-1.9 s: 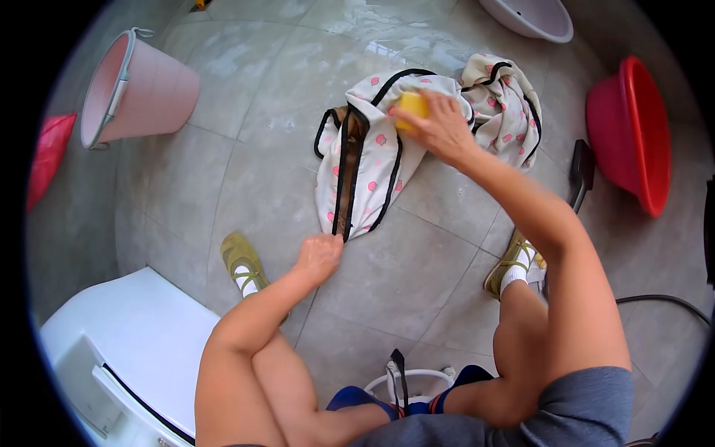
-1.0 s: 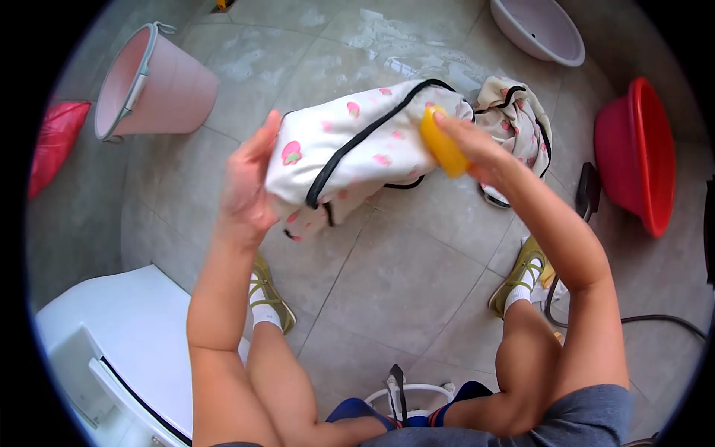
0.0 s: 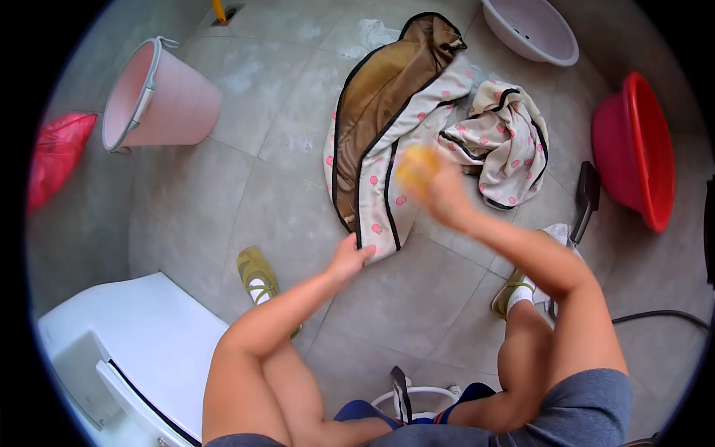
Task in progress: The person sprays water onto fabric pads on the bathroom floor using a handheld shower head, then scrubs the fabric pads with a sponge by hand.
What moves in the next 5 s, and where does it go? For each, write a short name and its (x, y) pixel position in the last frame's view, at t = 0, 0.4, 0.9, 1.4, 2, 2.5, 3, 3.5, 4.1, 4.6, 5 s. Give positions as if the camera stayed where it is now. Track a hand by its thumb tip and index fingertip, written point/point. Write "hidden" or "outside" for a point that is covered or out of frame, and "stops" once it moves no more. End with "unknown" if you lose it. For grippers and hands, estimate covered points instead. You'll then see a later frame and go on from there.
white strawberry-print fabric pad with brown lining: (388, 129) (384, 153) (379, 159) (384, 157) (384, 156) (385, 151) (387, 143) (397, 124) (384, 143) (379, 140) (385, 161)
yellow sponge block: (416, 170) (406, 111) (385, 142) (364, 179) (398, 169) (364, 212) (369, 207) (370, 277) (372, 288) (334, 173) (340, 182)
left hand: (375, 247)/(374, 239) (373, 281)/(363, 276) (357, 275)/(346, 279) (360, 282)/(355, 277) (361, 284)/(354, 278) (351, 272)/(352, 260) (348, 218)/(351, 215) (453, 122)/(437, 126) (329, 81)/(318, 75) (370, 263)/(377, 251) (361, 298)/(366, 296)
right hand: (407, 186)/(405, 162) (401, 128)/(389, 111) (384, 160)/(373, 147) (369, 199)/(355, 187) (398, 186)/(389, 171) (370, 229)/(352, 221) (366, 227)/(352, 211) (381, 287)/(361, 289) (383, 294)/(364, 301) (341, 185)/(318, 182) (347, 198)/(329, 185)

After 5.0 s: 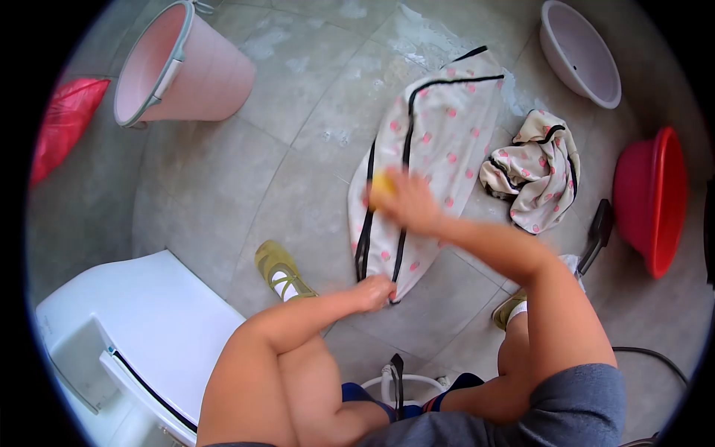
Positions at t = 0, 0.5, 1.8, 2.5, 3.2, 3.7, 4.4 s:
white strawberry-print fabric pad with brown lining: (422, 168) (406, 207) (406, 198) (416, 200) (412, 194) stops
yellow sponge block: (382, 189) (399, 108) (437, 187) (442, 162) (413, 226) (416, 215) (433, 177)
left hand: (381, 299)/(387, 298) (374, 321)/(380, 322) (374, 317)/(382, 320) (396, 148)/(386, 128) (387, 267)/(409, 253) (387, 267)/(409, 254) (387, 234)/(395, 225)
right hand: (387, 205)/(371, 190) (394, 121)/(393, 101) (431, 205)/(426, 186) (434, 178)/(432, 156) (414, 242)/(400, 234) (418, 229)/(404, 213) (431, 195)/(421, 177)

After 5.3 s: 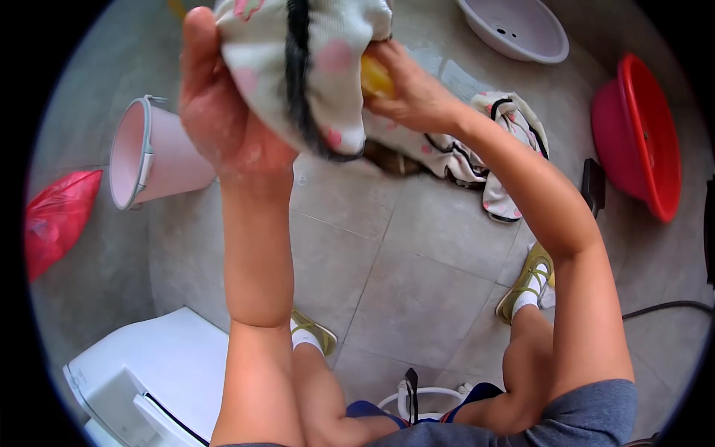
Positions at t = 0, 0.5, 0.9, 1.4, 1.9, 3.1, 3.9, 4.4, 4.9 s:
white strawberry-print fabric pad with brown lining: (318, 78) (398, 145) (396, 142) (394, 163) (395, 164) (382, 195) (376, 208) (380, 198) (379, 212)
yellow sponge block: (377, 78) (419, 246) (386, 158) (379, 200) (378, 219) (367, 249) (318, 157) (339, 207) (438, 222)
left hand: (180, 37)/outside (377, 262)/(380, 259) (373, 272)/(372, 276) (366, 282)/(361, 284) (365, 286)/(360, 286) (387, 296)/(379, 304) (393, 294)/(383, 302) (395, 305)/(383, 309) (383, 142)/(368, 127)
right hand: (364, 103)/(354, 56) (416, 267)/(411, 235) (383, 177)/(374, 160) (382, 218)/(369, 209) (382, 235)/(368, 226) (378, 260)/(363, 263) (323, 174)/(308, 163) (347, 222)/(331, 211) (424, 201)/(420, 198)

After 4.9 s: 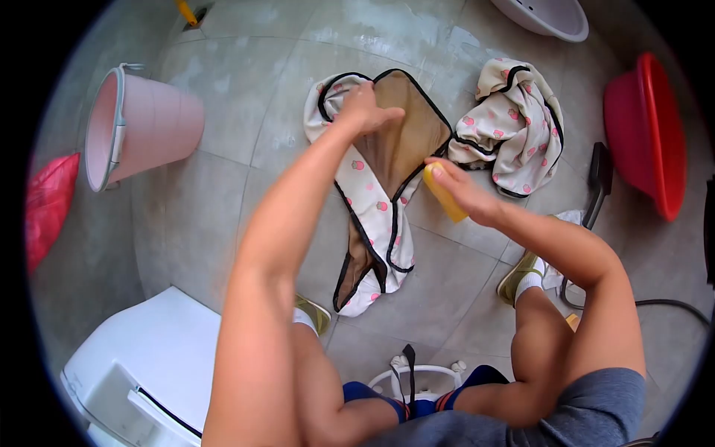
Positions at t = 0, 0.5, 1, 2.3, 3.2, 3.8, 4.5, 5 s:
white strawberry-print fabric pad with brown lining: (378, 179) (366, 175) (344, 168) (346, 190) (360, 185) (354, 142) (372, 188) (372, 190)
yellow sponge block: (445, 193) (408, 194) (329, 180) (318, 141) (377, 150) (434, 48) (353, 95) (358, 92)
left hand: (385, 103)/(368, 86) (251, 158)/(258, 141) (313, 218)/(308, 201) (304, 227)/(306, 221) (340, 180)/(326, 154) (338, 140)/(310, 122) (369, 266)/(371, 251) (368, 273)/(370, 257)
right hand: (432, 170)/(425, 166) (407, 207)/(393, 177) (331, 200)/(312, 176) (322, 160)/(305, 139) (376, 170)/(364, 144) (420, 58)/(430, 34) (353, 109)/(342, 90) (359, 108)/(341, 92)

